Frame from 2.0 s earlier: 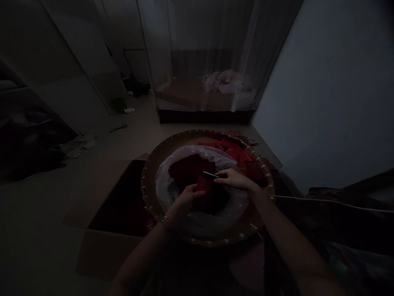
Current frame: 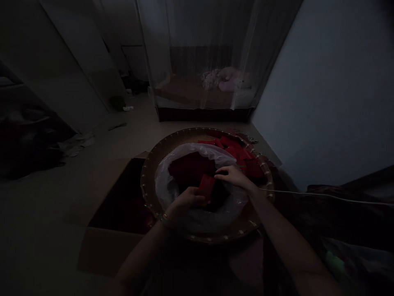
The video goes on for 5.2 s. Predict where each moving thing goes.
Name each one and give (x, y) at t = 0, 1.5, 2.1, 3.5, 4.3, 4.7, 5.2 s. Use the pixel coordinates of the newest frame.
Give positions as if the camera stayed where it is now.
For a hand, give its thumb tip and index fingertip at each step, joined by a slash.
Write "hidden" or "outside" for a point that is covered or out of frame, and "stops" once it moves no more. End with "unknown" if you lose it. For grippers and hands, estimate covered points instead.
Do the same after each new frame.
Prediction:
black corded heat sealer: (231, 178) (231, 188) stops
small red foil pouch: (206, 187) (168, 162) hidden hidden hidden hidden hidden
small red foil pouch: hidden hidden (197, 171) (199, 176) (200, 181) (202, 185) (199, 183)
left hand: (208, 199)/(210, 197) (187, 175)/(187, 170) (194, 178)/(190, 171) (193, 182)/(195, 177) (194, 189)/(197, 182) (192, 192)/(195, 183) (196, 191)/(199, 178)
right hand: (215, 176)/(215, 174) (214, 163)/(210, 167) (204, 169)/(201, 165) (209, 177)/(209, 177) (206, 183)/(202, 181) (207, 179)/(201, 183) (198, 179)/(195, 186)

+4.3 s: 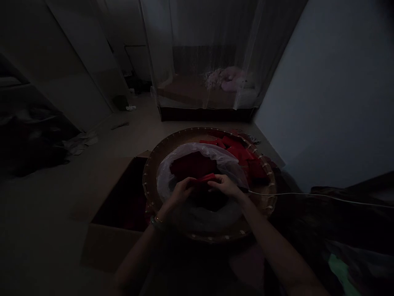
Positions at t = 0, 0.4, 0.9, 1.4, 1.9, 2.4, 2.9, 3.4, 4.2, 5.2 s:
small red foil pouch: (202, 180) (204, 185) (200, 182) (195, 180) (194, 181) (195, 181) (198, 179) (198, 180) (197, 180) (202, 183)
left hand: (195, 188)/(198, 181) (194, 191)/(196, 182) (197, 190)/(200, 177) (193, 185)/(192, 174) (193, 186)/(190, 174) (192, 185)/(189, 174) (195, 186)/(194, 174) (196, 188)/(196, 175) (196, 187)/(194, 175) (204, 192)/(204, 187)
right hand: (207, 182)/(203, 181) (208, 179)/(202, 183) (199, 178)/(197, 185) (208, 192)/(198, 185) (202, 188)/(197, 185) (205, 186)/(202, 182) (211, 177)/(207, 171) (204, 180)/(199, 178) (204, 175)/(198, 169) (203, 181)/(210, 185)

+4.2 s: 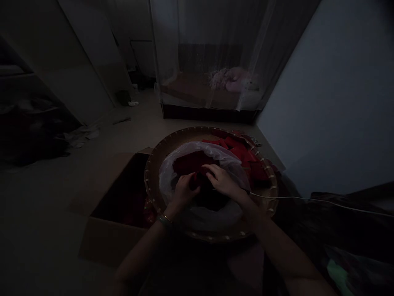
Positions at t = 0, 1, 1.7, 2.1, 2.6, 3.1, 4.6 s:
black corded heat sealer: (236, 190) (236, 190) (236, 190) (236, 190) (236, 190) (234, 187) (234, 180)
small red foil pouch: (199, 179) (204, 182) (203, 187) (203, 187) (204, 184) (201, 181) (209, 189)
left hand: (197, 186)/(196, 173) (205, 191)/(205, 186) (206, 188)/(206, 185) (210, 195)/(207, 192) (210, 196)/(206, 193) (206, 193)/(204, 186) (210, 206)/(214, 193)
right hand: (207, 174)/(201, 167) (205, 180)/(212, 184) (203, 178)/(204, 174) (197, 177)/(200, 177) (202, 170)/(202, 174) (225, 192)/(222, 182) (214, 179)/(212, 175)

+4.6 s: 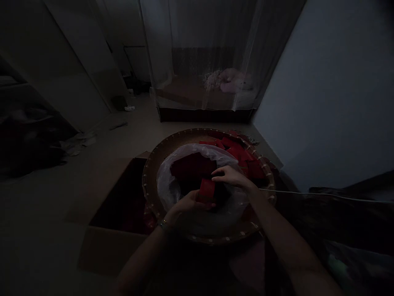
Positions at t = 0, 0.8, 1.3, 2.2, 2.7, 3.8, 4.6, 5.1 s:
black corded heat sealer: (231, 180) (230, 180) (231, 180) (232, 186) (233, 190) stops
small red foil pouch: (207, 191) (207, 190) (206, 191) (204, 187) (207, 193) (151, 185) stops
small red foil pouch: hidden hidden hidden hidden hidden (203, 174) (199, 181) (203, 183)
left hand: (209, 208)/(213, 195) (210, 207)/(213, 195) (210, 208)/(213, 196) (203, 188)/(207, 190) (205, 191)/(208, 195) (202, 189)/(198, 173) (200, 186)/(202, 184) (200, 186)/(200, 182)
right hand: (212, 180)/(210, 176) (213, 180)/(211, 176) (213, 180)/(211, 176) (220, 180)/(218, 176) (204, 171)/(206, 178) (207, 171)/(207, 168) (201, 176)/(200, 173) (207, 174)/(207, 174)

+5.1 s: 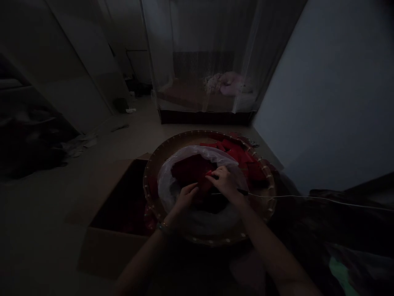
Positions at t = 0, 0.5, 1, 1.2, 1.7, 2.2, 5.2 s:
left hand: (200, 187)/(201, 183) (201, 192)/(203, 184) (201, 190)/(200, 181) (205, 195)/(202, 179) (196, 178)/(202, 183) unknown
right hand: (208, 175)/(208, 176) (209, 180)/(212, 188) (212, 173)/(211, 182) (210, 175)/(210, 183) (203, 177)/(204, 187) (210, 172)/(207, 176) (223, 187)/(219, 180)

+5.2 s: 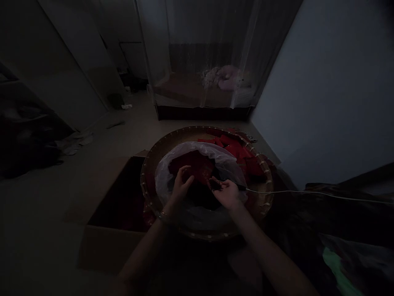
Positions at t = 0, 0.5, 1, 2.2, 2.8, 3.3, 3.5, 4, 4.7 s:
left hand: (193, 177)/(190, 168) (203, 188)/(204, 182) (201, 187)/(202, 181) (199, 188)/(201, 179) (198, 187)/(199, 177) (195, 183)/(195, 175) stops
right hand: (220, 183)/(216, 176) (219, 180)/(217, 166) (215, 167)/(208, 163) (207, 179)/(200, 166) (209, 184)/(203, 183) (206, 202)/(200, 191) (207, 197)/(202, 192) (209, 184)/(210, 180) (205, 177)/(203, 175)

